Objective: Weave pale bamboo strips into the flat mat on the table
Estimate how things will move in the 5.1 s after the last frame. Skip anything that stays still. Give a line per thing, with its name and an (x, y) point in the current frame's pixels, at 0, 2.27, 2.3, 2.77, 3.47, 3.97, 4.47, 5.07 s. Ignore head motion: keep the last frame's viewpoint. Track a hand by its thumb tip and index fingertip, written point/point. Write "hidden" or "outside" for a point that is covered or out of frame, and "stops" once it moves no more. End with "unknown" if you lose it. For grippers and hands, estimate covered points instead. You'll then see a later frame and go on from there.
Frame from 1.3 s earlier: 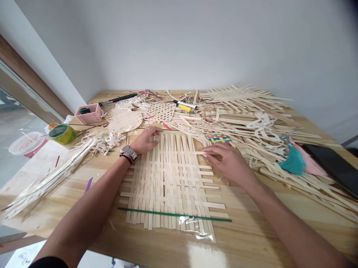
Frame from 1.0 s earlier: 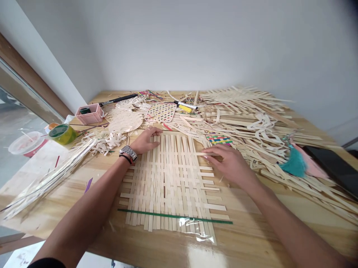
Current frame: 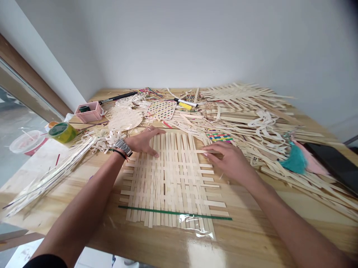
left hand: (159, 158)/(166, 133) (157, 155)/(165, 131) (156, 155)/(165, 131) (151, 162)/(158, 156) (153, 166)/(160, 162) stops

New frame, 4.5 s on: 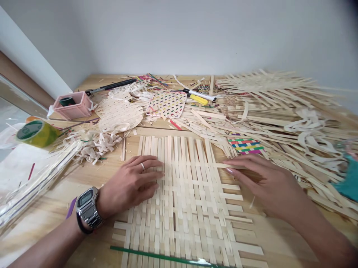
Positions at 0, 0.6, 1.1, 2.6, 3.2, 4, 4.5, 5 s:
left hand: (156, 184)/(165, 180) (155, 183)/(164, 178) (155, 166)/(163, 156) (159, 149)/(167, 138) (164, 149)/(170, 139) (165, 149)/(170, 139) (161, 155)/(172, 141) (164, 154)/(172, 141)

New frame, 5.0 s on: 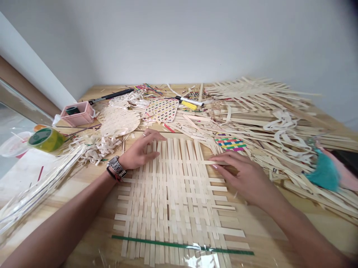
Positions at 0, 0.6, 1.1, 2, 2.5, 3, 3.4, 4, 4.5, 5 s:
left hand: (159, 154)/(165, 142) (157, 149)/(162, 140) (157, 149)/(160, 135) (158, 150)/(163, 136) (159, 153)/(165, 139) (160, 154)/(165, 144) (160, 153)/(164, 148) (159, 152)/(162, 151) stops

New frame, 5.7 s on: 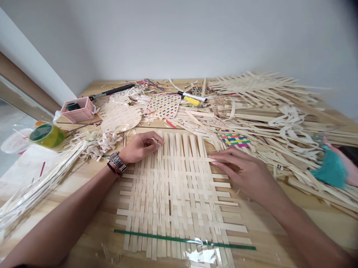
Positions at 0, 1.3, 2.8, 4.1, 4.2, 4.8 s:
left hand: (160, 147)/(162, 145) (161, 146)/(162, 146) (150, 139)/(157, 133) (149, 138)/(158, 136) (151, 139)/(158, 136) (157, 139)/(158, 135)

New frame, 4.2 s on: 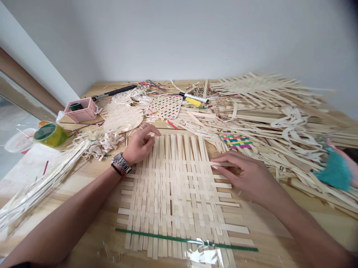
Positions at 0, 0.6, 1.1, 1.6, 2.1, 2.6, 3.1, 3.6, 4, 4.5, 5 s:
left hand: (153, 139)/(160, 137) (159, 140)/(160, 135) (160, 143)/(162, 142) (160, 144)/(161, 146) stops

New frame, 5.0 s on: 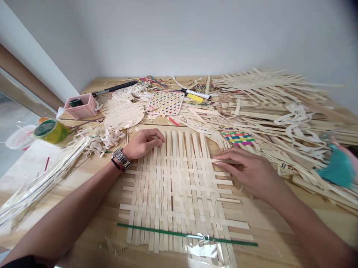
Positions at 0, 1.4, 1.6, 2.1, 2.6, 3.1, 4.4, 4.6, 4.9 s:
left hand: (163, 142)/(163, 144) (163, 141)/(163, 144) (163, 142)/(163, 144) (163, 141)/(163, 144) (162, 141)/(164, 139) (159, 137)/(162, 134) (149, 132)/(153, 129) (149, 132)/(153, 130) (148, 135)/(153, 129)

